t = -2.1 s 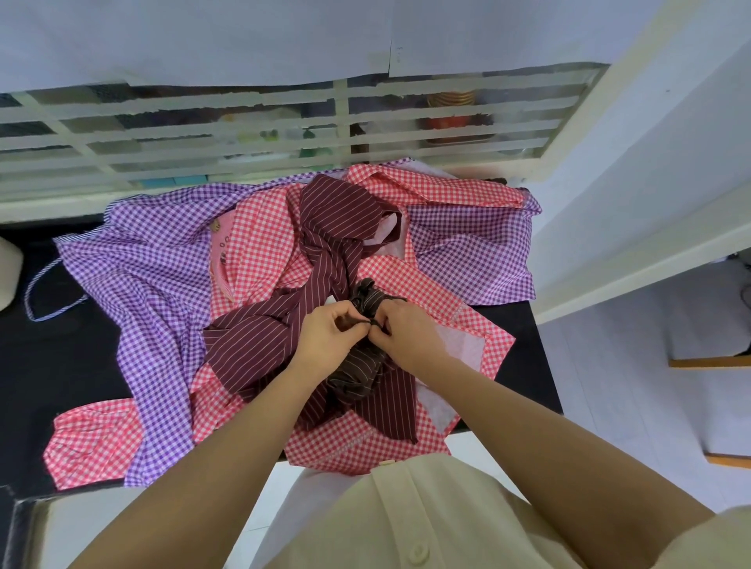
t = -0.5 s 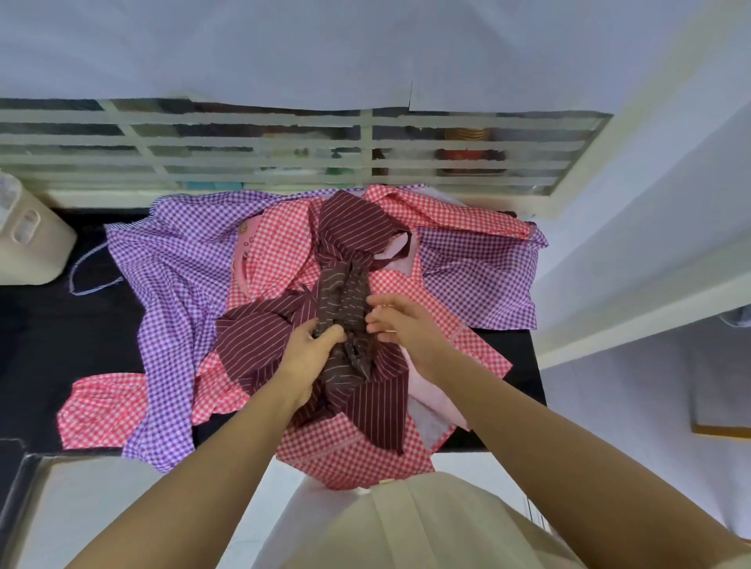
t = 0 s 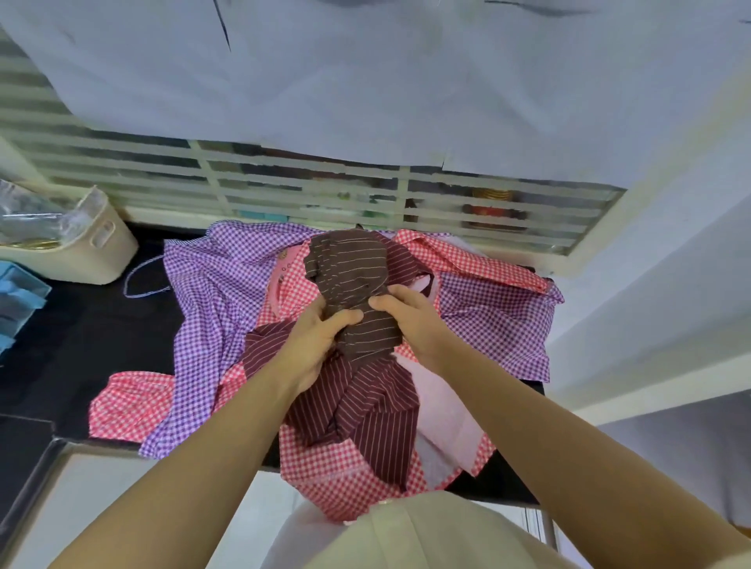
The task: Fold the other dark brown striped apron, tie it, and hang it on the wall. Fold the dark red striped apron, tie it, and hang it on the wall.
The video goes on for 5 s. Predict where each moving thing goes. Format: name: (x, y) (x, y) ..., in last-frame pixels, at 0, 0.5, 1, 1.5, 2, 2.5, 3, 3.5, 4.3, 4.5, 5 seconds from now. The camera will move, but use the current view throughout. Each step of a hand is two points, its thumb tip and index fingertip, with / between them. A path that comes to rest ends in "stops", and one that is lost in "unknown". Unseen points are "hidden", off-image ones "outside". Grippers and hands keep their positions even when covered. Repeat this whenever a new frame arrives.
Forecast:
dark brown striped apron: (357, 291) (302, 245) (217, 222) outside hidden hidden hidden hidden hidden hidden hidden
dark red striped apron: (352, 393) (352, 393) (352, 393) (352, 393) (352, 393) (352, 393) (352, 393) (352, 393) (352, 393) (352, 393) (335, 353)
left hand: (358, 311)/(359, 296) (294, 257)/(302, 278) (229, 220)/(244, 229) outside unknown
right hand: (368, 301)/(364, 298) (296, 269)/(321, 261) (253, 238)/(285, 212) (229, 20)/(256, 1) unknown

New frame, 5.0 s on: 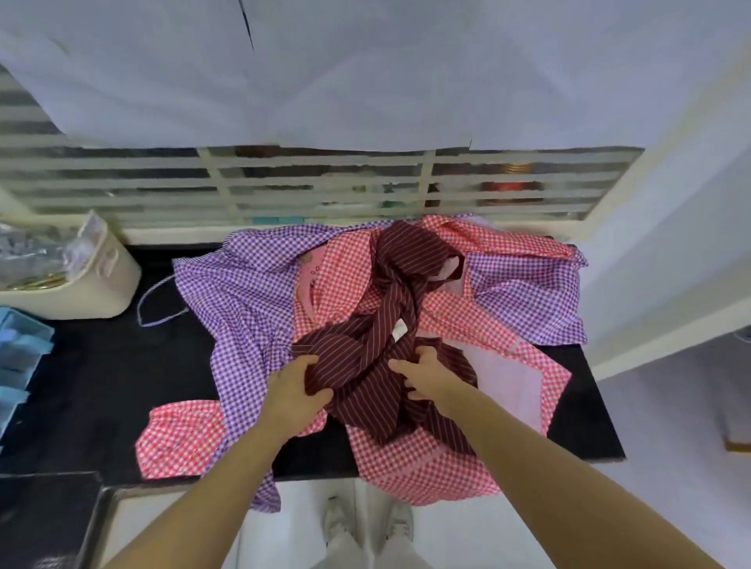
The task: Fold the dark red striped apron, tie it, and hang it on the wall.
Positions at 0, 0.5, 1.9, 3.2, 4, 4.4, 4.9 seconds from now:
dark red striped apron: (375, 352) (376, 392) outside outside outside outside outside
left hand: (334, 391)/(315, 361) (354, 351)/(361, 356) outside outside outside outside outside
right hand: (388, 361)/(414, 353) (378, 430)/(368, 425) outside outside outside outside outside

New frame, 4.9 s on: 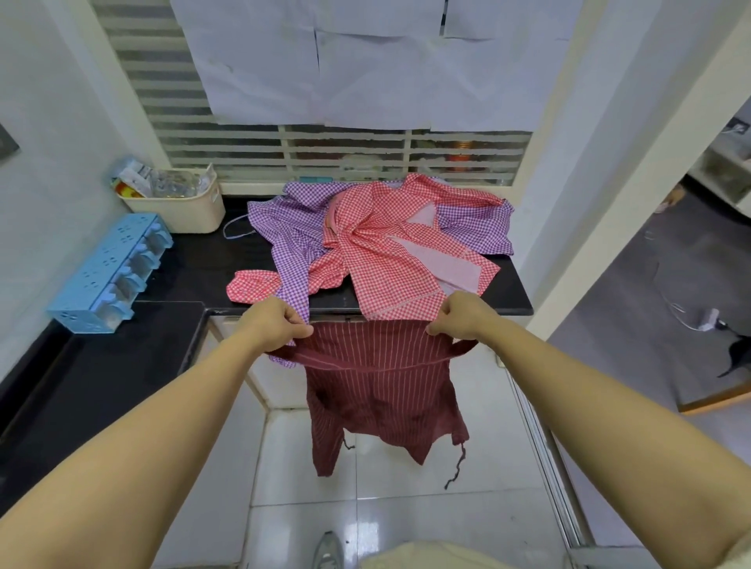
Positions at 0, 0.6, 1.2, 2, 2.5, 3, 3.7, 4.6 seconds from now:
dark red striped apron: (381, 381) (363, 404) (373, 371) (389, 367) (424, 365) (445, 401) (431, 381) (421, 281)
left hand: (309, 330)/(293, 343) (367, 316)/(366, 321) (358, 321)/(359, 315) (379, 252)/(389, 265) (278, 287)/(283, 280) (406, 364)/(418, 352) (354, 329)/(365, 324) (299, 236)/(301, 248)
right hand: (428, 330)/(446, 328) (369, 317)/(366, 324) (417, 308)/(430, 279) (417, 371)/(407, 357) (450, 329)/(438, 328) (420, 331)/(403, 335) (421, 332)/(415, 319) (516, 238)/(516, 246)

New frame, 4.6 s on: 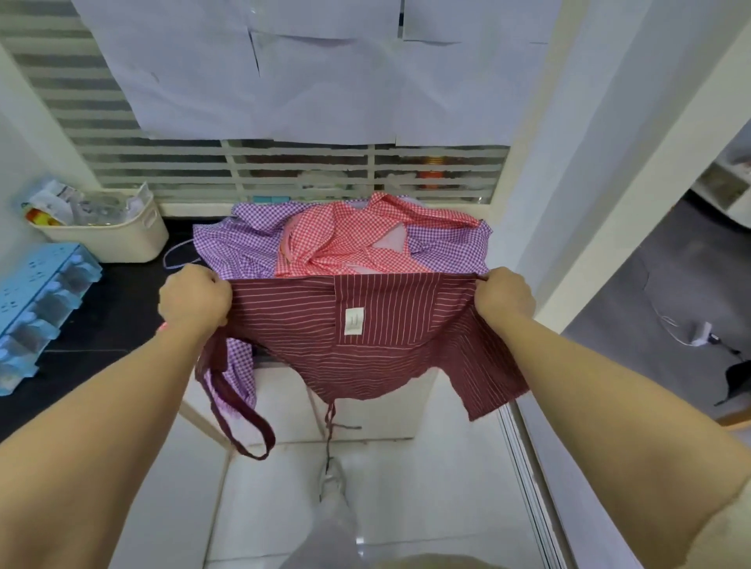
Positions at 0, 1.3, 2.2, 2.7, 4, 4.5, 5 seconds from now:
dark red striped apron: (370, 334) (361, 258) (341, 272) (340, 271) (374, 253) (354, 265) (333, 243)
left hand: (216, 285)/(221, 298) (318, 266)/(299, 276) (270, 284)/(258, 290) (389, 245)/(389, 275) (275, 316)/(281, 316) (276, 311)/(255, 323) (212, 296)/(211, 299)
right hand: (484, 280)/(485, 286) (433, 293)/(453, 264) (430, 272)/(435, 302) (434, 304)/(431, 312) (330, 286)/(326, 289) (303, 312)/(295, 312) (260, 277)/(275, 279)

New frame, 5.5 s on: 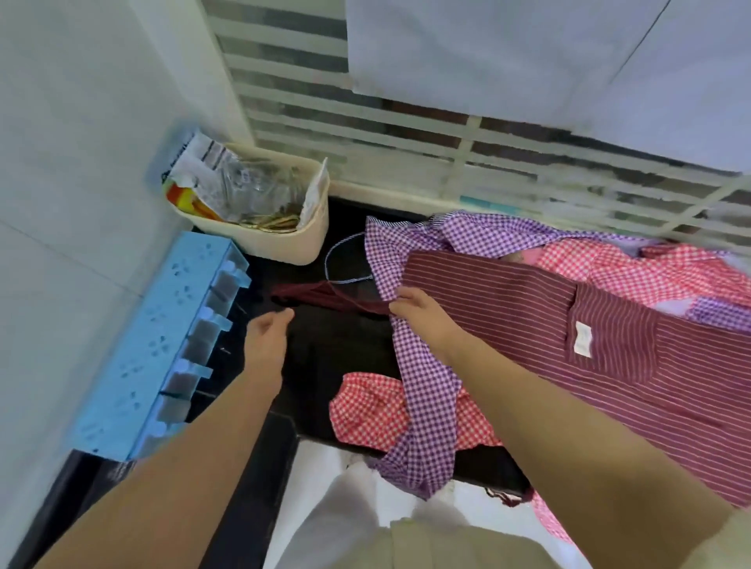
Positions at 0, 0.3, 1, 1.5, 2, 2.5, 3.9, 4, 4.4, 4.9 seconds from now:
dark red striped apron: (593, 370) (598, 379) (629, 417) (627, 412) (633, 404) (633, 391) (613, 452) (617, 456) (639, 470) (615, 460)
left hand: (290, 310)/(286, 315) (385, 346)/(390, 352) (542, 496)/(537, 510) (517, 486)/(509, 498) (594, 347)/(601, 331) (577, 295)/(562, 282) (512, 457)/(512, 451) (512, 461)/(514, 461) (564, 463)/(555, 458) (557, 466)/(543, 452)
right hand: (391, 306)/(394, 292) (453, 342)/(439, 355) (598, 522)/(587, 495) (656, 515)/(644, 509) (714, 415)/(699, 401) (728, 346)/(714, 331) outside outside outside (696, 474)/(680, 446)

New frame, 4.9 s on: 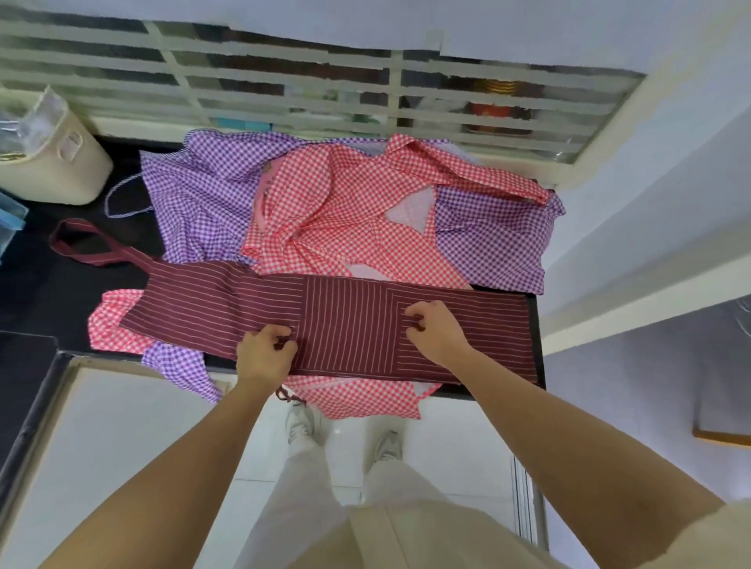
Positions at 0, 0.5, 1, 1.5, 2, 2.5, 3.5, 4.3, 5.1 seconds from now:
dark red striped apron: (340, 326) (313, 318) (269, 315) (261, 316) (263, 310) (263, 309) (292, 310) (332, 318) (369, 325)
left hand: (291, 341)/(288, 333) (145, 279)/(169, 269) (166, 255)/(163, 277) (142, 270)/(143, 262) (212, 274)/(217, 282) (149, 249)/(136, 259) (233, 316)/(226, 307) (274, 312)/(279, 288) (282, 292)/(278, 287)
right hand: (409, 326)/(405, 308) (264, 290)/(254, 297) (282, 286)/(280, 293) (272, 292)/(277, 283) (253, 270)/(254, 278) (245, 265)/(241, 262) (277, 260)/(250, 277) (332, 277)/(327, 270) (447, 321)/(445, 315)

